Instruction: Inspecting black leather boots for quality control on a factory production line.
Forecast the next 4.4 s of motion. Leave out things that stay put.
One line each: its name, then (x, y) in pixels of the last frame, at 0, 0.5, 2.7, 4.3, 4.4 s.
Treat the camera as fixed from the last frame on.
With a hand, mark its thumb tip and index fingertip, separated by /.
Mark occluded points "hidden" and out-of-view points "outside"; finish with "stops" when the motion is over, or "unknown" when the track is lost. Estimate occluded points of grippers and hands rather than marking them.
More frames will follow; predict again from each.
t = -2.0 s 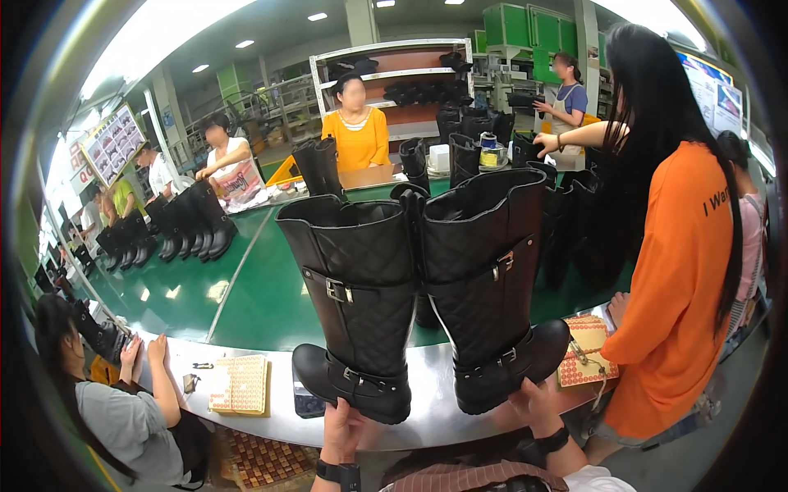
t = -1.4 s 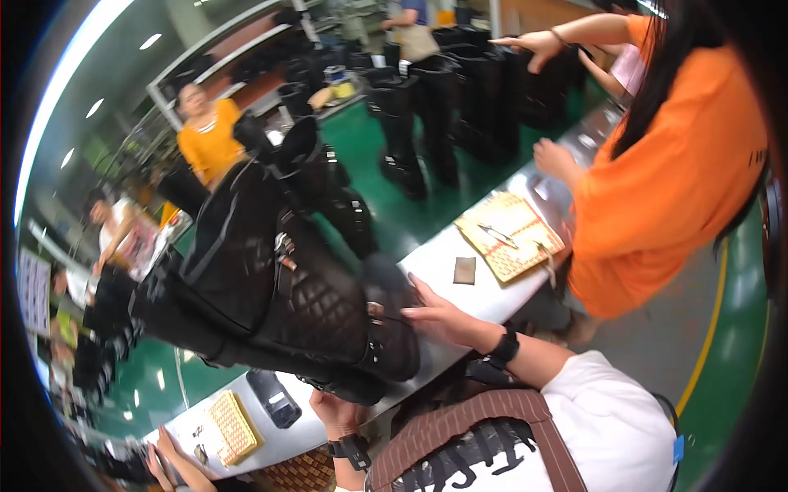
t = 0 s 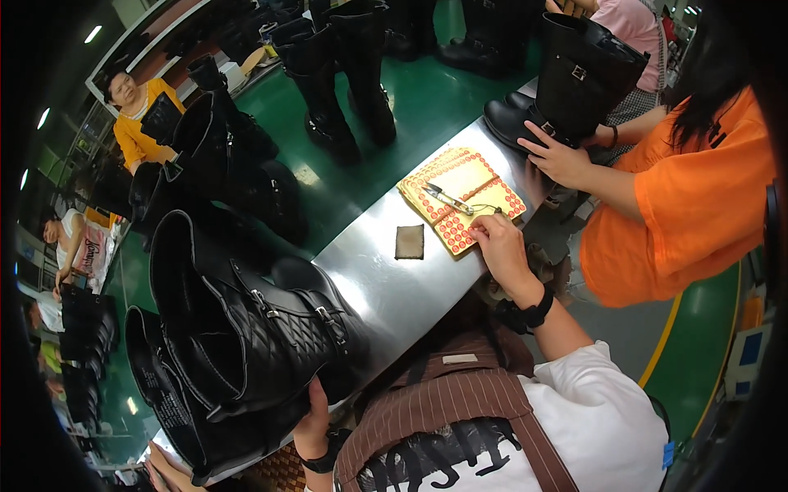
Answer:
black quilted tall boot: (185, 406) (245, 362) (218, 356) (124, 203) (123, 207)
black quilted tall boot: (252, 320) (252, 320) (252, 320) (146, 181) (145, 181)
small red round sticker: hidden hidden (215, 392) (106, 203) (107, 205)
left hand: (316, 380)/(285, 367) (326, 381)/(314, 368) (313, 390)/(288, 381) (179, 216)/(178, 226) (177, 216)/(177, 225)
right hand: (473, 233)/(477, 227) (482, 228)/(483, 220) (268, 418)/(240, 390) (423, 336)/(427, 329) (419, 336)/(422, 328)

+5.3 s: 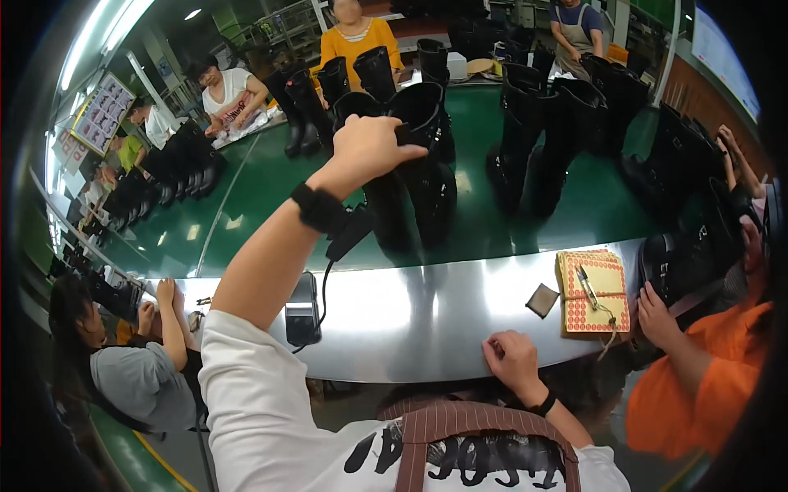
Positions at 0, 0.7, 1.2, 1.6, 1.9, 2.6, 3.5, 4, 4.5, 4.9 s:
black quilted tall boot: (379, 184) (390, 263) (384, 277) (354, 311) (347, 286) (337, 283) (316, 278) stops
black quilted tall boot: (427, 166) (506, 217) (553, 242) (553, 242) (553, 242) (553, 242) (553, 242) (562, 240) (564, 261) (579, 300)
left hand: (422, 153)/(393, 129) (421, 286)/(389, 236) (382, 415)/(402, 381) (313, 446)/(341, 436) (306, 398)/(308, 397) (410, 360)/(397, 342) (371, 376)/(354, 376) (495, 327)/(489, 316) (504, 335)/(486, 320) (513, 343)/(490, 317)
right hand: (490, 344)/(495, 344) (480, 294)/(515, 249) (507, 368)/(513, 333) (427, 281)/(433, 274) (429, 281)/(430, 292) (419, 340)/(426, 350) (547, 312)/(628, 237) (515, 316)/(524, 296) (548, 355)/(588, 313) (557, 437)/(584, 402)

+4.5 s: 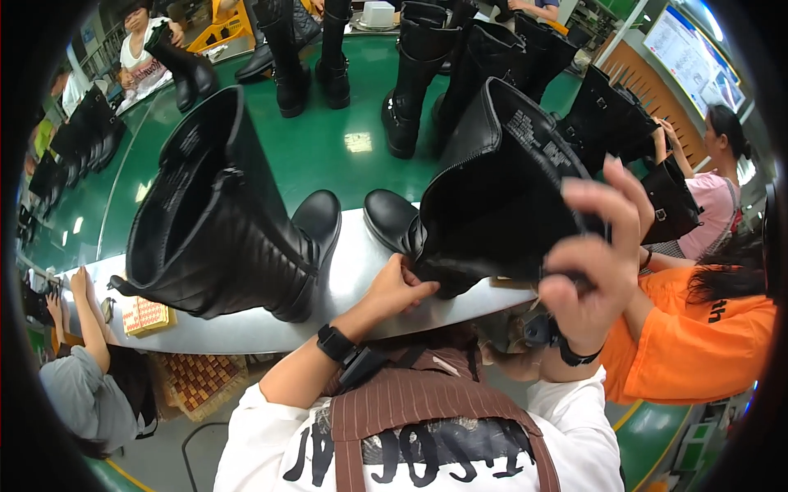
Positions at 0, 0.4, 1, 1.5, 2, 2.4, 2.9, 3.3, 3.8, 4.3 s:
black quilted tall boot: (222, 228) (222, 228) (222, 228) (222, 228) (222, 228) (222, 228) (222, 228) (221, 224) (246, 221) (244, 235)
black quilted tall boot: (505, 203) (524, 244) (517, 201) (515, 200) (506, 202) (511, 190) (500, 192) (489, 195) (490, 207) (478, 214)
left hand: (435, 285)/(412, 270) (447, 293)/(416, 267) (433, 278)/(415, 274) (425, 273)/(424, 291) (427, 264)/(420, 291) (480, 245)/(463, 305) (436, 293)/(443, 305) (304, 321)/(275, 290) (306, 253)/(331, 235) (299, 267)/(326, 243)
right hand: (518, 303)/(550, 255) (534, 393)/(555, 352) (558, 299)/(635, 233) (445, 291)/(449, 264) (442, 286)/(448, 261) (437, 286)/(446, 249) (437, 285)/(447, 252) (427, 292)/(434, 253) (443, 255)/(417, 236) (437, 265)/(390, 252)

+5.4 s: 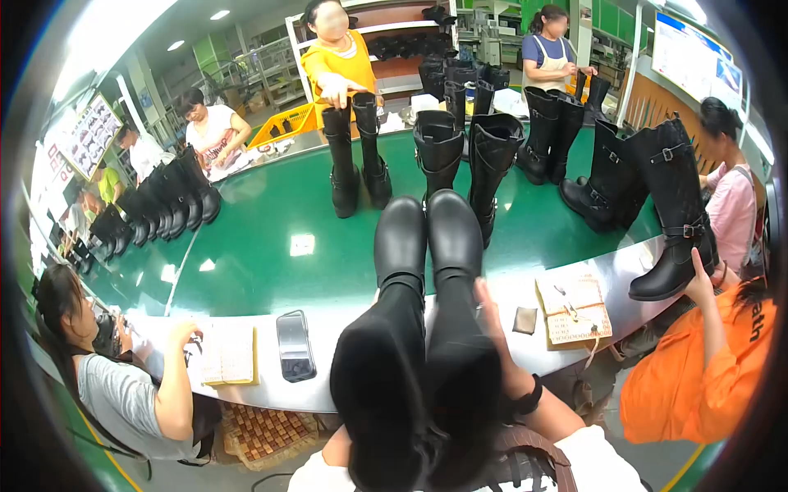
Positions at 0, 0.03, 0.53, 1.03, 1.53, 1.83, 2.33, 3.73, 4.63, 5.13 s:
black quilted tall boot: (384, 344) (370, 343) (492, 237) (439, 233) (393, 220) (395, 222) (395, 222) (384, 229) (383, 227) (372, 236)
black quilted tall boot: (462, 344) (438, 349) (547, 331) (534, 227) (477, 220) (481, 222) (483, 225) (487, 219) (471, 233) (472, 222)
left hand: (415, 353)/(415, 341) (419, 356)/(415, 341) (423, 327)/(406, 286) (388, 315)/(423, 304) (375, 322)/(401, 307) (375, 322)/(400, 305) (372, 320)/(396, 304) (373, 322)/(375, 302) (361, 320)/(381, 307) (368, 330)/(373, 314)
right hand: (465, 343)/(472, 306) (465, 344)/(473, 298) (508, 302)/(483, 294) (520, 308)/(484, 305) (515, 308)/(494, 301) (517, 307)/(496, 299) (521, 307)/(500, 300) (507, 311)/(496, 299) (506, 303)/(488, 299) (499, 317)/(489, 305)

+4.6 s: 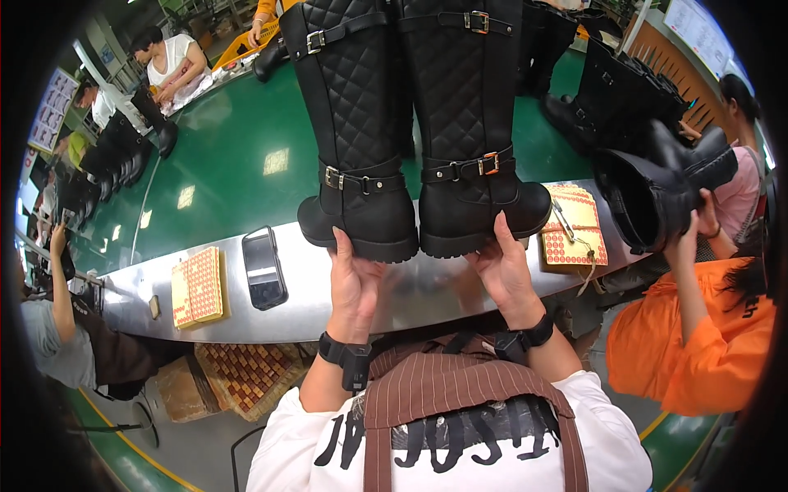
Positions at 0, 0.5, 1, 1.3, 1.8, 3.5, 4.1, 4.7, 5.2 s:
black quilted tall boot: (355, 123) (342, 132) (309, 176) (234, 125) (216, 140) (358, 191) (305, 261) (276, 170) (161, 181)
black quilted tall boot: (470, 117) (468, 108) (478, 162) (453, 186) (453, 186) (453, 186) (453, 186) (391, 197) (235, 182)
small red round sticker: hidden hidden hidden hidden hidden (340, 97) (251, 177) (225, 207) hidden
left hand: (331, 233)/(354, 217) (339, 245)/(346, 225) (338, 241)/(365, 236) (340, 247)/(368, 241) (336, 261)/(362, 256) (345, 234)/(377, 218) (369, 307)/(323, 264) (385, 292)/(310, 252) (258, 219)/(223, 214)
right hand: (502, 214)/(480, 208) (491, 230)/(479, 216) (430, 243)/(437, 205) (500, 238)/(505, 225) (543, 225)/(547, 216) (364, 85)/(370, 74) (461, 242)/(459, 214) (402, 313)/(418, 251) (458, 290)/(456, 279)

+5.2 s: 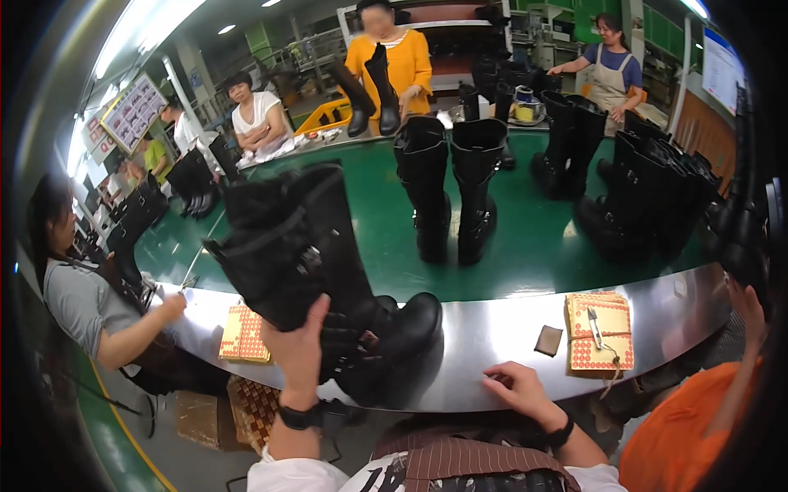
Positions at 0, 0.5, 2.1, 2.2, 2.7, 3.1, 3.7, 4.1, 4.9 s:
black quilted tall boot: (252, 246) (325, 101) (361, 141) stops
black quilted tall boot: (320, 277) (356, 111) (390, 134) stops
black quilted tall boot: (425, 184) (425, 184) (315, 159) (263, 153) (250, 205) (244, 214) (239, 212) (249, 213) (249, 213)
black quilted tall boot: (477, 184) (477, 184) (349, 168) (297, 163) (283, 215) (269, 217) (268, 211) (276, 208) (276, 208)
black tall buckled boot: hidden hidden hidden (325, 123) (325, 123) (325, 123) (325, 123) (325, 123) (433, 168)
black tall buckled boot: hidden hidden hidden (344, 122) (344, 122) (344, 122) (344, 122) (344, 122) (461, 167)
left hand: (326, 296)/(297, 284) (352, 122)/(327, 125) (347, 177)/(332, 177) (298, 178)/(283, 180) (277, 226)/(263, 225) (265, 222)/(251, 225) (287, 256)/(273, 261) (453, 247)/(444, 224) (463, 173)/(445, 175)
right hand: (485, 383)/(487, 374) (512, 395)/(514, 392) (509, 393)/(514, 395) stops

